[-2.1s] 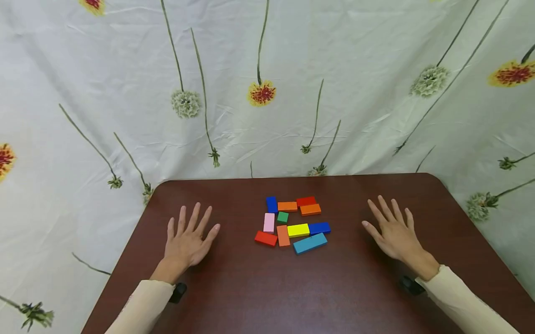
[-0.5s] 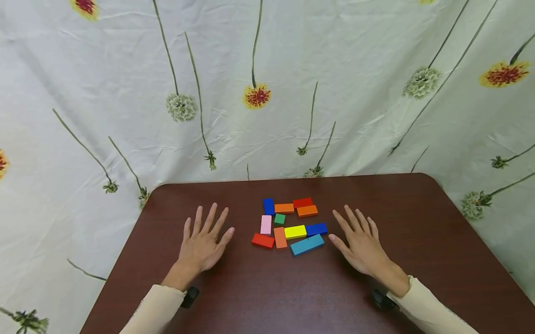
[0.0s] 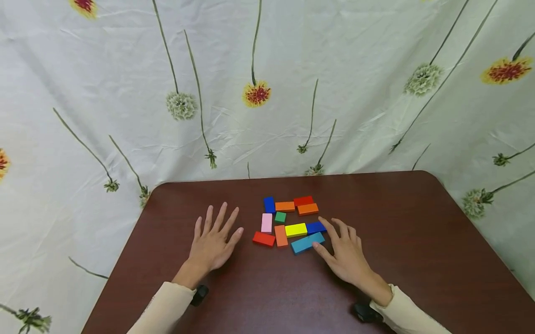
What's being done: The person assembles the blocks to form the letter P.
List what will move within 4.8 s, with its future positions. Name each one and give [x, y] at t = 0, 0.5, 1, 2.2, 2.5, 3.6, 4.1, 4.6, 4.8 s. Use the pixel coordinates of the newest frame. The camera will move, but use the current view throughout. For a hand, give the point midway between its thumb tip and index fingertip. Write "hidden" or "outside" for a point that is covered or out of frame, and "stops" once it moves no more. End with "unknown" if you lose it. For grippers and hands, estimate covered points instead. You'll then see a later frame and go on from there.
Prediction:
right hand: [305, 231] [297, 238] [292, 238] [290, 239] [290, 241] [292, 242] [294, 245] [294, 248] [290, 252]

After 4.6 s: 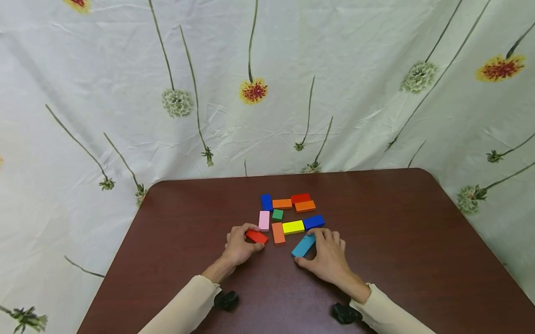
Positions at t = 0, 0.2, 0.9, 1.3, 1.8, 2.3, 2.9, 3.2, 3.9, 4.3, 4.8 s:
long light blue block: [304, 245] [301, 247] [283, 260] [273, 269] [264, 286] [257, 298] stops
right hand: [291, 245] [287, 249] [271, 262] [262, 273] [253, 289] [245, 302] [244, 307] stops

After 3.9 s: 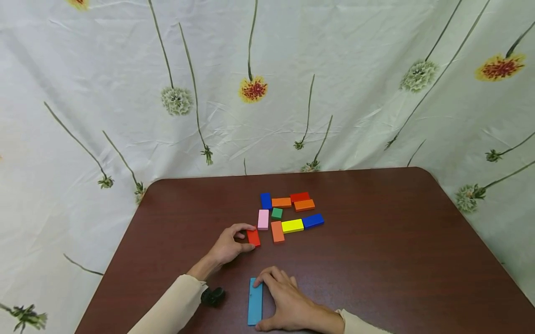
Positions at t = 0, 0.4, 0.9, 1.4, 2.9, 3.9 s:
red block: [253, 238] [254, 241] [254, 243] [254, 249] [257, 266] [256, 266]
left hand: [245, 238] [244, 238] [245, 243] [246, 249] [249, 263] [248, 263]

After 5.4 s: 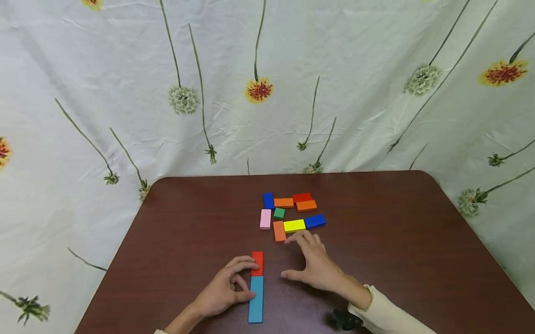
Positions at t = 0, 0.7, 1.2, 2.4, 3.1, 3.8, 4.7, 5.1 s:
salmon orange block: [279, 231] [279, 231] [279, 231] [279, 232] [273, 233] [264, 237] [258, 239] [258, 240]
right hand: [273, 258] [273, 238] [270, 232] [268, 235] [262, 235] [253, 239] [247, 241] [247, 240]

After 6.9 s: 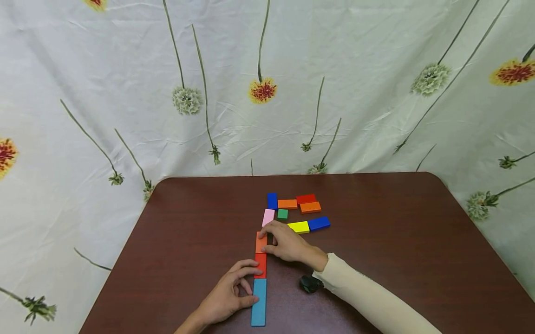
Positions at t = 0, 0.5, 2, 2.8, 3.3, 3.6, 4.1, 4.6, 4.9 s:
right hand: [250, 243] [250, 238] [258, 221] [257, 220] [257, 220] [254, 221] stops

